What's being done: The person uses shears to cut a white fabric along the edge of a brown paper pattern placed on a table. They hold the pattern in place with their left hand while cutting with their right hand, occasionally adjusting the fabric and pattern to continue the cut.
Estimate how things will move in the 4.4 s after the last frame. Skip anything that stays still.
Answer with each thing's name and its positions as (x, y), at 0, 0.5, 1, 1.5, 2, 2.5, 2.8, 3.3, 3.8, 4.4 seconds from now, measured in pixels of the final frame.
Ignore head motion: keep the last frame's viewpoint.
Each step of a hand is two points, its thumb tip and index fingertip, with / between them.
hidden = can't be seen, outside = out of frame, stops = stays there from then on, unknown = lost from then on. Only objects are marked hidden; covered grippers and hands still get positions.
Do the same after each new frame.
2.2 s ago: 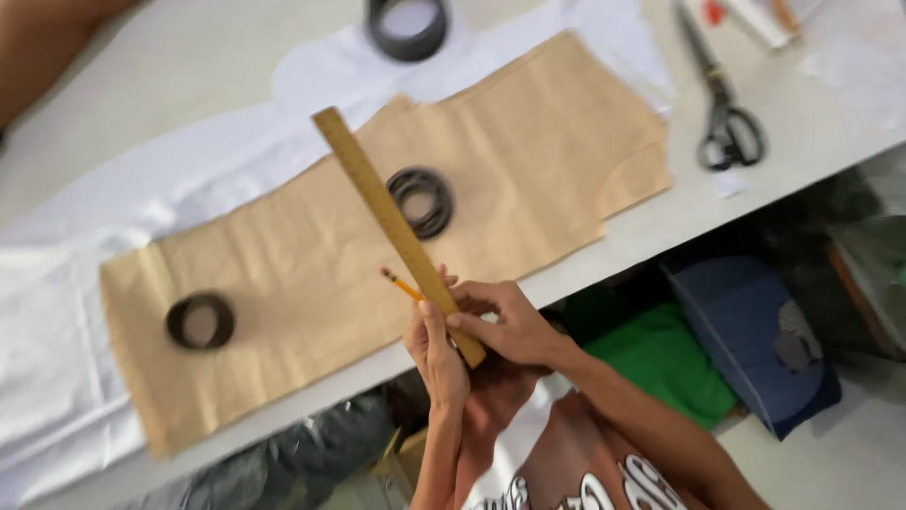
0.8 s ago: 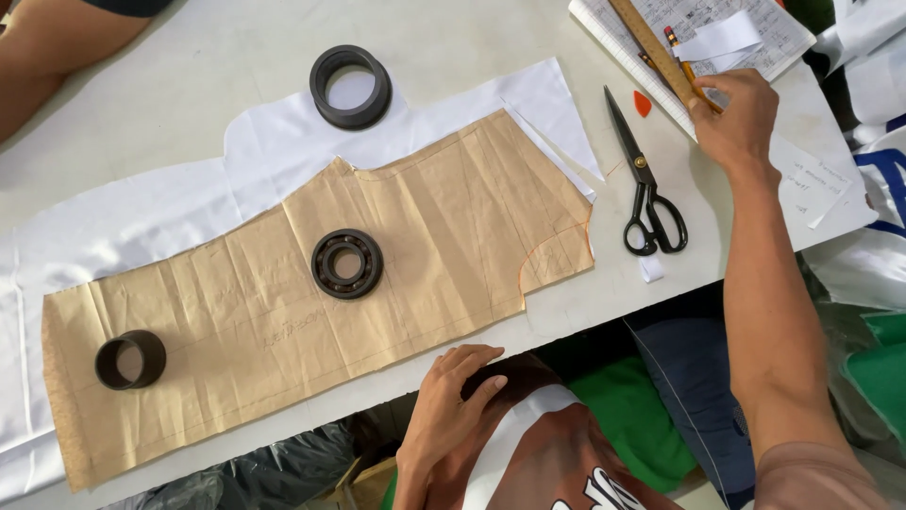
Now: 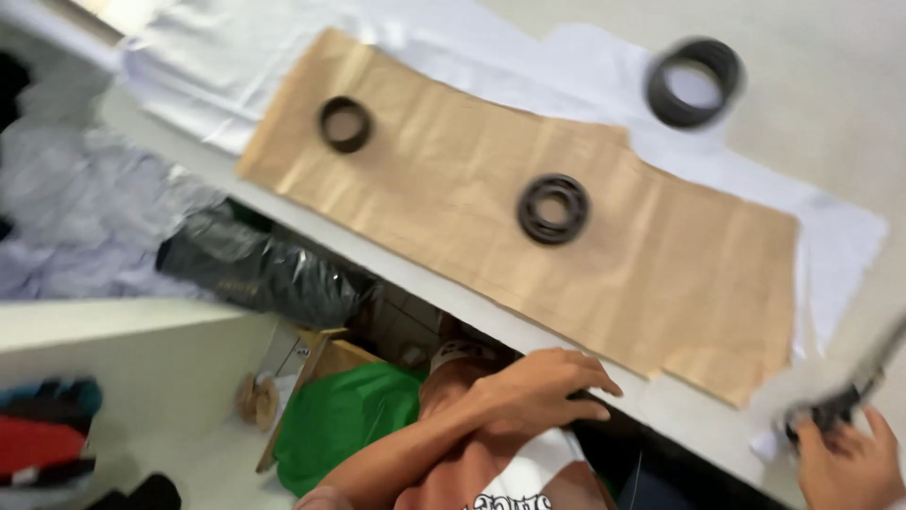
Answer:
black tailor's shears: (847, 394) (851, 379) (604, 257) (442, 117) (425, 73) (435, 71) (426, 66) (421, 70) (418, 64) (415, 63)
left hand: (606, 417)/(619, 396) (495, 303)/(506, 296) (351, 163)/(350, 149) (320, 65)/(324, 57) (309, 59)/(314, 53) (307, 55)/(313, 50) (307, 57)/(314, 49) (313, 62)/(319, 40) stops
right hand: (803, 411)/(863, 404) (865, 399)/(806, 406) (588, 313)/(619, 273) (457, 155)/(466, 124) (444, 106)/(450, 85) (459, 97)/(460, 80) (444, 90)/(450, 77) (444, 103)/(438, 75) (438, 93)/(442, 72) (437, 91)/(439, 68)

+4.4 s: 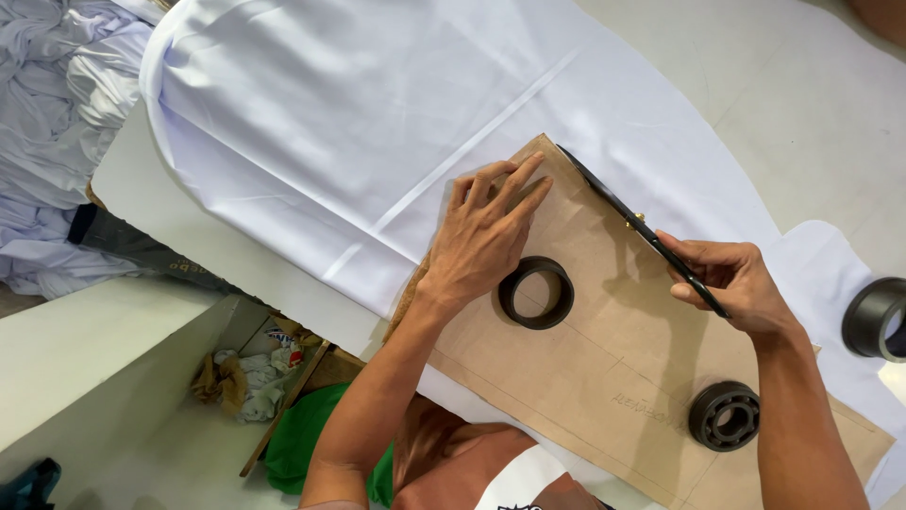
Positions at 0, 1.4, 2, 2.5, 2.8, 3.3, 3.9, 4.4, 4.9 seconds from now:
black tailor's shears: (643, 229) (652, 245) (676, 444) (509, 459) (430, 450) (409, 472) (411, 470) (412, 469) (334, 441)
left hand: (520, 209)/(547, 185) (519, 213)/(543, 193) (468, 259)/(485, 233) (411, 299)/(443, 260) (394, 290)/(427, 255) (385, 307)/(424, 262) (387, 306)/(429, 266) (385, 303)/(453, 257) (426, 271)/(447, 261)
right hand: (672, 291)/(664, 237) (674, 307)/(668, 255) outside/(691, 453) outside/(523, 473) outside/(445, 462) outside/(417, 492) outside/(419, 482) outside/(419, 484) outside/(337, 461)

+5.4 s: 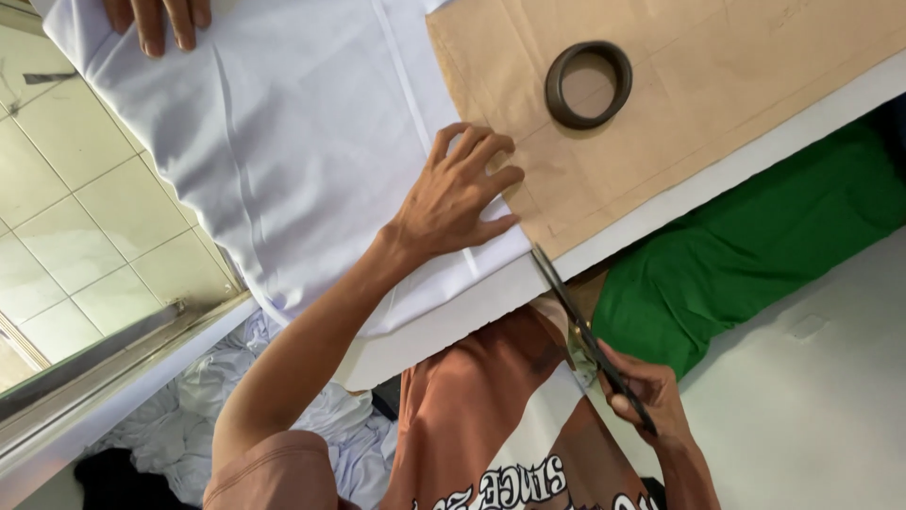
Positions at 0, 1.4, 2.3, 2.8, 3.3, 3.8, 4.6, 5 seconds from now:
black tailor's shears: (587, 336) (578, 327) (563, 302) (556, 292) (552, 283) (541, 266) (537, 253) (535, 246)
left hand: (519, 210)/(515, 175) (510, 251)/(515, 177) (501, 252)/(515, 176) (502, 253)/(521, 143) (489, 202)/(514, 136) (481, 208)/(494, 124) (485, 209)/(472, 144) (483, 209)/(470, 124)
right hand: (612, 400)/(603, 343) (595, 386)/(595, 333) (582, 366)/(582, 316) (571, 352)/(572, 303) (567, 349)/(568, 300) (557, 334)/(556, 288) (551, 326)/(551, 276) (552, 321)/(553, 270)

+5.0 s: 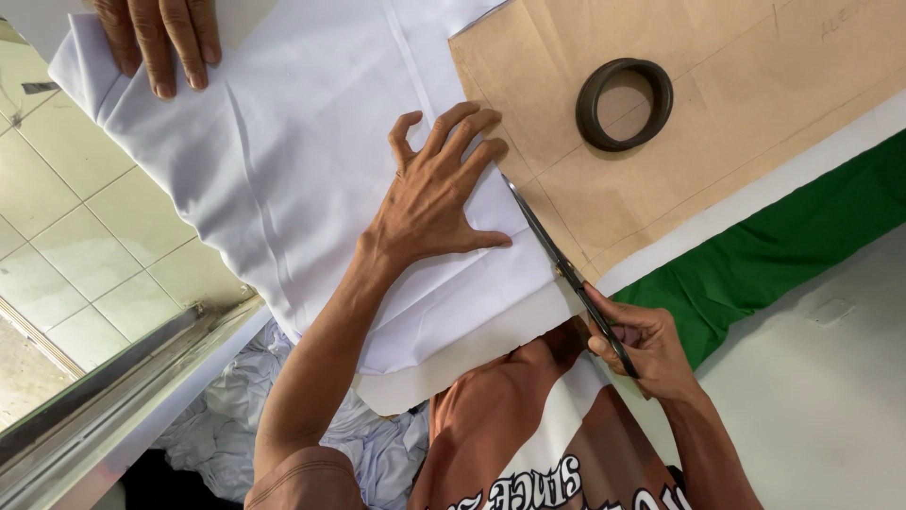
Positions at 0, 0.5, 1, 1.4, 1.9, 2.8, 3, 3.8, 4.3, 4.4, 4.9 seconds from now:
black tailor's shears: (566, 271) (557, 263) (548, 248) (545, 243) (537, 235) (519, 210) (520, 209) (509, 193) (507, 189) (505, 186) (501, 182)
left hand: (515, 242)/(500, 156) (518, 244)/(502, 125) (491, 211)/(499, 107) (487, 200)/(495, 89) (485, 204)/(488, 59) (477, 186)/(456, 29) (476, 186)/(454, 27) (481, 183)/(444, 9) (481, 185)/(436, 2) (480, 187)/outside (477, 185)/outside
right hand: (587, 349)/(586, 296) (573, 337)/(571, 282) (564, 319)/(561, 268) (564, 315)/(563, 257) (551, 310)/(555, 252) (529, 287)/(537, 229) (535, 287)/(537, 228) (524, 272)/(525, 215) (520, 273)/(524, 211) (517, 271)/(520, 211) (506, 263)/(516, 202)

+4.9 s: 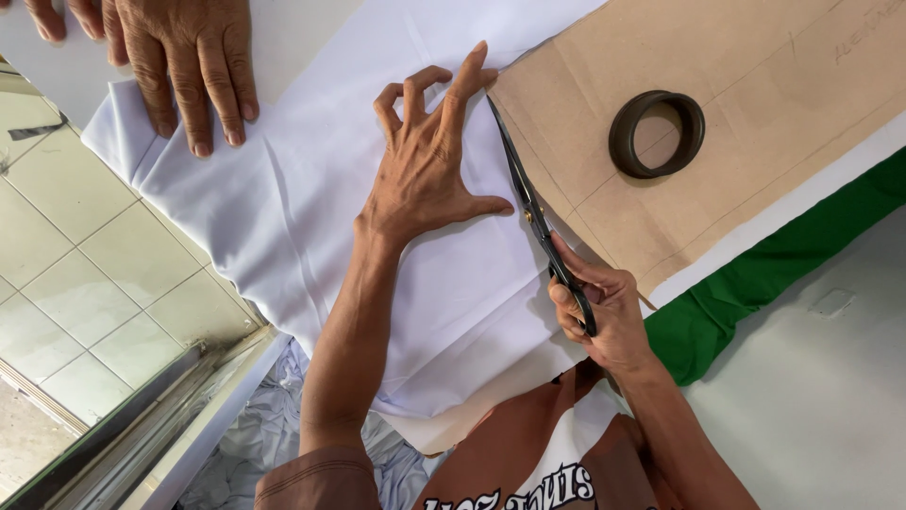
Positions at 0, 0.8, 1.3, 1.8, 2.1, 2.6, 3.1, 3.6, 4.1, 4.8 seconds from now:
black tailor's shears: (537, 217) (533, 208) (526, 206) (534, 250) (629, 299) (836, 284) outside outside outside (718, 179)
large white fabric: (340, 205) (340, 205) (340, 205) (324, 205) (321, 188) (331, 165) (339, 199) (356, 225) (394, 236) (393, 256)
left hand: (513, 221)/(475, 54) (519, 217)/(475, 55) (514, 217)/(462, 47) (505, 202)/(458, 39) (493, 162)/(468, 41) (487, 101)/(481, 27) (479, 74)/(477, 38) (446, 97)/(424, 70) (485, 104)/(449, 68) (481, 145)/(448, 90)
right hand: (549, 297)/(553, 235) (548, 284)/(549, 226) (541, 290)/(543, 224) (563, 311)/(552, 265) (642, 391)/(639, 321) (795, 340)/(823, 302) outside outside outside (773, 227)/(721, 175)

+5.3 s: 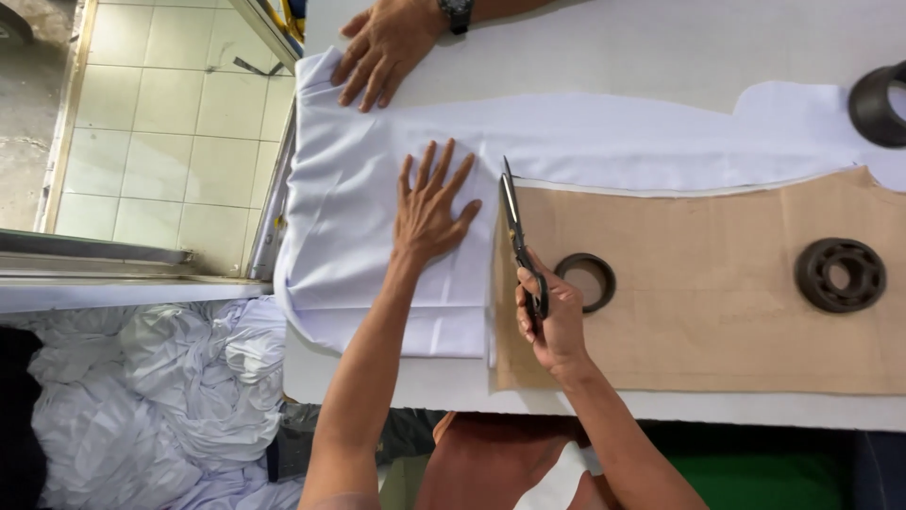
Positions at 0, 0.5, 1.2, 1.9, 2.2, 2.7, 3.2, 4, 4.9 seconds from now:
black tailor's shears: (520, 241) (510, 220) (503, 203) (503, 170) (500, 172) (510, 172) (504, 145) outside outside
white fabric offcut strip: hidden hidden hidden hidden hidden hidden (690, 133) (660, 134) (833, 126)
left hand: (480, 203)/(475, 156) (485, 202)/(473, 151) (484, 206)/(463, 149) (487, 206)/(466, 150) (487, 206)/(466, 149) (490, 203)/(470, 148) (491, 202)/(469, 148) (538, 140)/(508, 122) (810, 88)/(770, 76)
right hand: (522, 273)/(523, 249) (507, 252)/(519, 229) (499, 227)/(509, 208) (497, 193)/(509, 178) (484, 197)/(501, 174) (498, 201)/(511, 186) (486, 177)/(503, 157) outside outside

